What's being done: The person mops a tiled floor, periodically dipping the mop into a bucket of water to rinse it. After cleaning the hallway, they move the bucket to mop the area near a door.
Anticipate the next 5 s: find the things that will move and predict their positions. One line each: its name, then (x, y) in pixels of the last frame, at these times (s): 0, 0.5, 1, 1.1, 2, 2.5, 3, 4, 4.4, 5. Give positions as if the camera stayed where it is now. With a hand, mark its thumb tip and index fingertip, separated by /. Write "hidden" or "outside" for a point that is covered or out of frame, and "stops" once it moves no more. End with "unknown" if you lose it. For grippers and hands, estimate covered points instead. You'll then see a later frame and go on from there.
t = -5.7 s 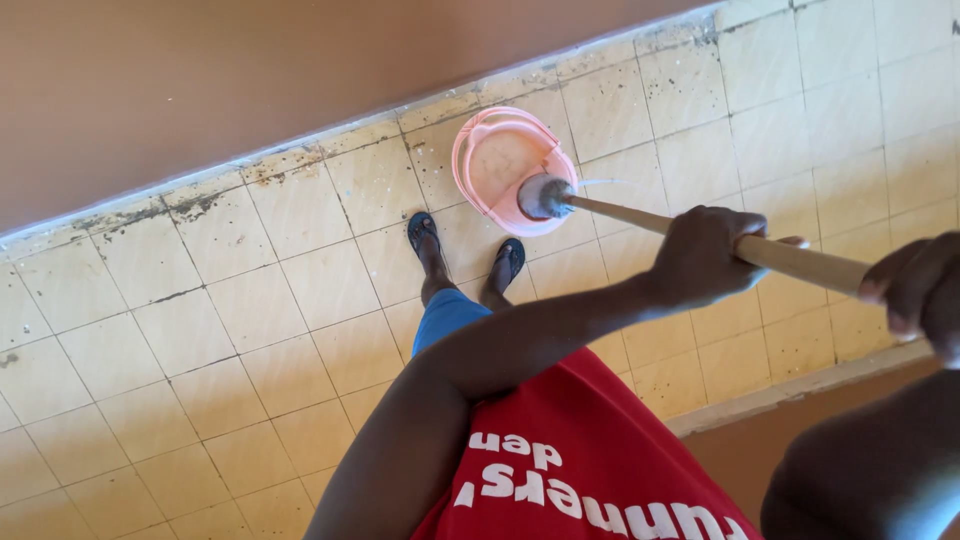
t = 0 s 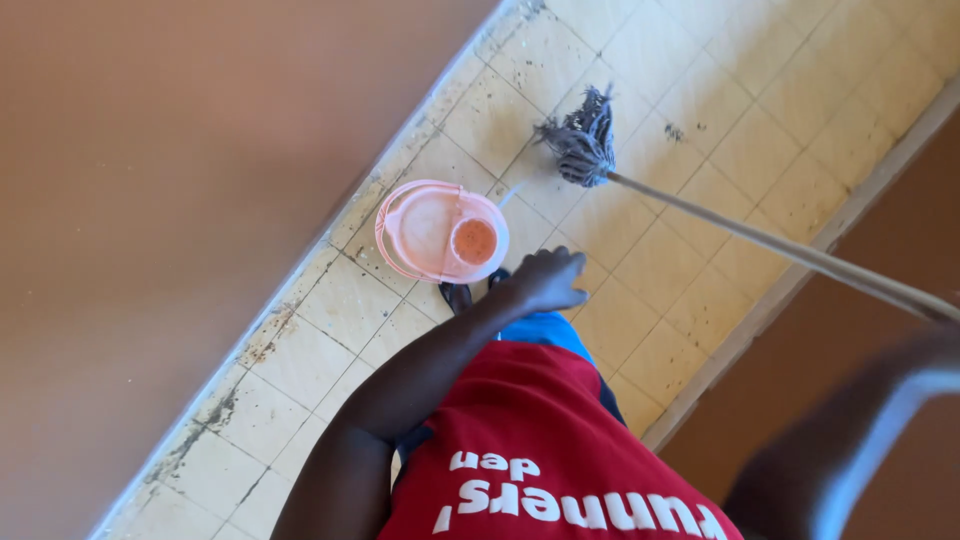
string mop with wooden handle: (735, 228) (653, 178) (651, 76) (639, 51) (602, 156) (685, 191) (559, 200) (575, 341) (550, 321) (554, 327)
left hand: (585, 303)/(578, 272) (764, 278)/(726, 253) (821, 188)/(791, 179) (827, 155)/(812, 143) (468, 212)/(482, 219) (633, 151)/(628, 173) (593, 298)/(556, 318) (532, 308)/(518, 281) (387, 268)/(359, 258) (468, 224)/(459, 227)
right hand: (920, 261)/(892, 270) (610, 218)/(618, 219) (610, 131)/(615, 133) (599, 109)/(603, 111) (536, 215)/(530, 205) (618, 231)/(625, 231) (529, 236)/(540, 241) (599, 350)/(605, 361) (623, 373)/(624, 389) (595, 382)/(596, 397)

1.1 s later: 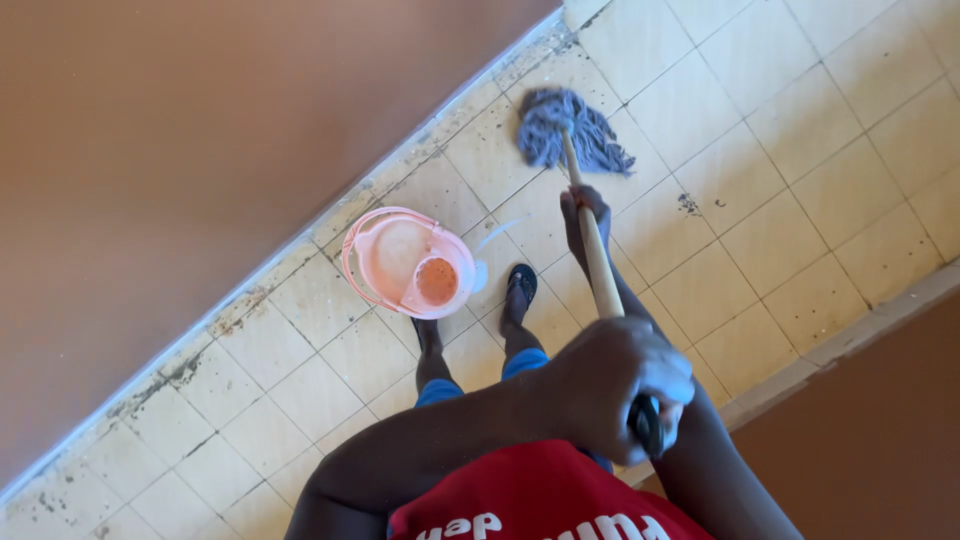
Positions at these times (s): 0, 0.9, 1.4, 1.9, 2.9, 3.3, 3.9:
string mop with wooden handle: (574, 175) (537, 260) (626, 313) (456, 315) (489, 426) (484, 388) (478, 401)
pink mop bucket with wringer: (411, 264) (411, 264) (411, 264) (411, 264) (411, 264) (411, 264) (433, 249)
left hand: (660, 431)/(638, 418) (288, 359)/(297, 373) (523, 300)/(513, 323) (352, 522)/(304, 535) (449, 385)/(446, 350) (364, 274)/(340, 257) (438, 258)/(428, 259)
right hand: (563, 194)/(567, 197) (480, 286)/(478, 274) (575, 312)/(582, 314) (466, 308)/(475, 317) (509, 443)/(512, 457) (528, 473)/(527, 488) (495, 476)/(494, 490)

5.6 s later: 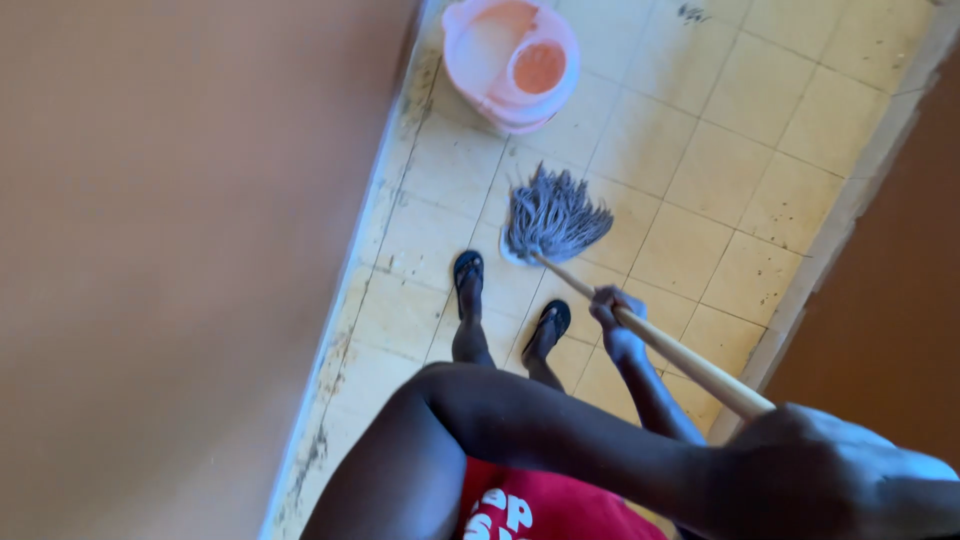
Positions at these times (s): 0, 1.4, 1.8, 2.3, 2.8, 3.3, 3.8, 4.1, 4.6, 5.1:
string mop with wooden handle: (582, 289) (541, 412) (578, 441) (401, 514) (336, 523) (518, 528) outside outside outside outside
left hand: outside/(889, 527) outside outside outside outside outside outside outside outside outside
right hand: (594, 307)/(606, 317) (496, 405)/(494, 394) (534, 401)/(537, 396) (412, 453)/(420, 454) (318, 531)/(323, 521) (468, 508)/(462, 497) (598, 513)/(604, 512) (548, 524)/(555, 526) (449, 528)/(454, 504) (633, 511)/(636, 494)

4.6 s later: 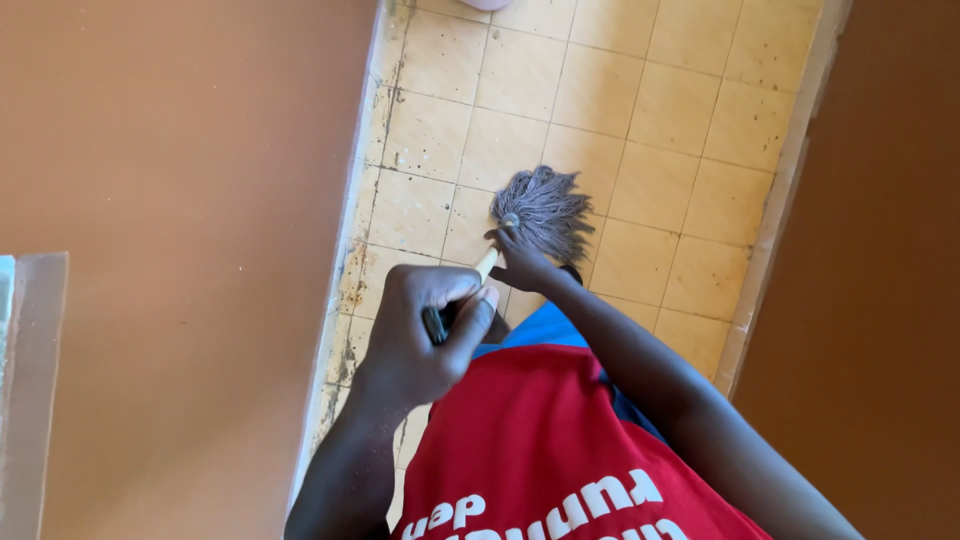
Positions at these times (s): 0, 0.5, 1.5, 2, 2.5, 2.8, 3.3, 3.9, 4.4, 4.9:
string mop with wooden handle: (492, 256) (444, 165) (474, 194) (475, 167) (473, 121) (490, 81) (508, 88) (527, 108) (517, 101) (473, 111)
left hand: (490, 290)/(465, 328) (307, 162)/(305, 203) (264, 345)/(266, 366) (271, 279)/(259, 293) (305, 196)/(332, 228) (373, 149)/(393, 188) (395, 183)/(421, 214) (454, 248)/(482, 263) (470, 235)/(495, 255) (440, 248)/(458, 267)
right hand: (488, 266)/(489, 236) (669, 243)/(669, 237) (715, 163)/(711, 160) (736, 134)/(730, 132) (695, 133)/(690, 129) (702, 134)/(697, 130) (698, 86)/(691, 84) (695, 11)/(688, 12) (678, 17)/(670, 18) (641, 1)/(633, 1)

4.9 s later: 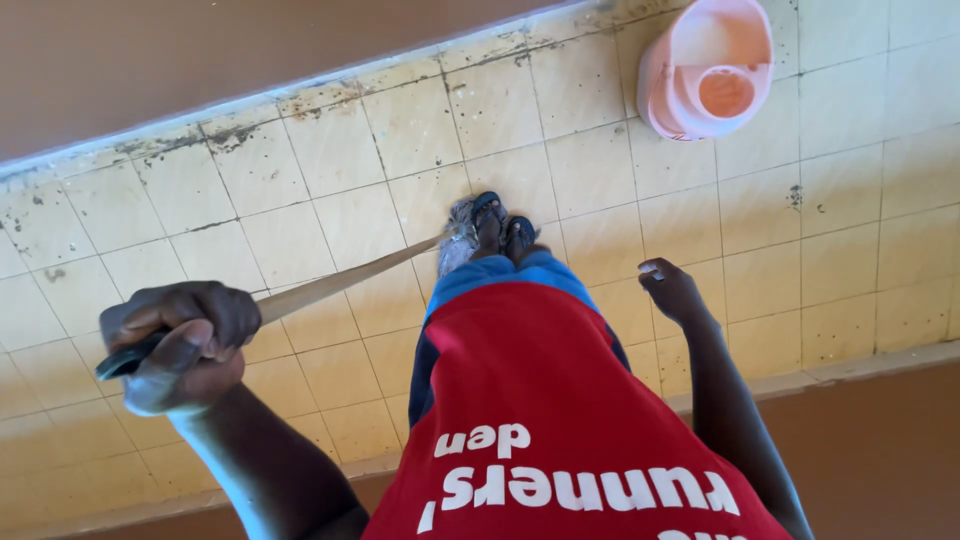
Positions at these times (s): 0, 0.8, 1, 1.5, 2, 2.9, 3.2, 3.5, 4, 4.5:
string mop with wooden handle: (382, 264) (389, 297) (473, 313) (557, 271) (571, 226) (537, 443) (503, 464) (548, 501) (544, 386) (465, 346)
left hand: (189, 341)/(195, 357) (235, 459)/(253, 478) (419, 488)/(457, 497) (839, 402)/(814, 434) (667, 429)/(665, 436) outside/(754, 538) (670, 514)/(671, 531) outside outside (559, 495)/(565, 492)
right hand: (641, 278)/(643, 268) (686, 148)/(683, 138) (668, 136)/(660, 121) (570, 313)/(572, 294) (570, 241)/(567, 242) (540, 364)/(542, 362) (513, 396)/(504, 397) (565, 446)/(560, 446) (577, 353)/(576, 355) (474, 304)/(459, 305)

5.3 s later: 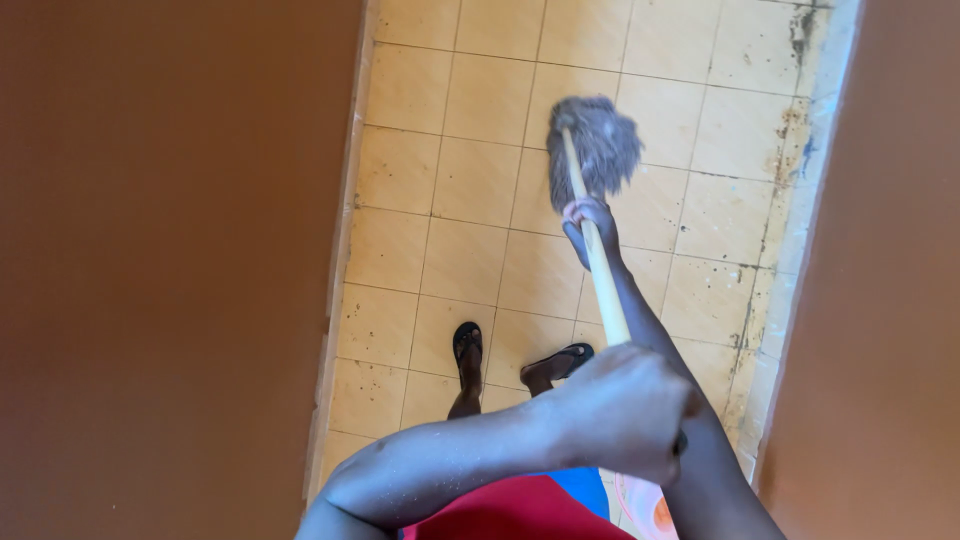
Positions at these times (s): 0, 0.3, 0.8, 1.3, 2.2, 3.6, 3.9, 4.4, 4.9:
string mop with wooden handle: (581, 192) (499, 196) (521, 318) (585, 382) (349, 418) outside outside outside outside
left hand: (658, 448)/(663, 428) (559, 377)/(535, 389) (255, 452)/(265, 468) (479, 438)/(461, 447) outside outside outside outside outside
right hand: (563, 220)/(575, 223) (481, 227)/(489, 221) (464, 352)/(470, 344) (554, 384)/(562, 385) (350, 413)/(359, 409) outside outside outside outside

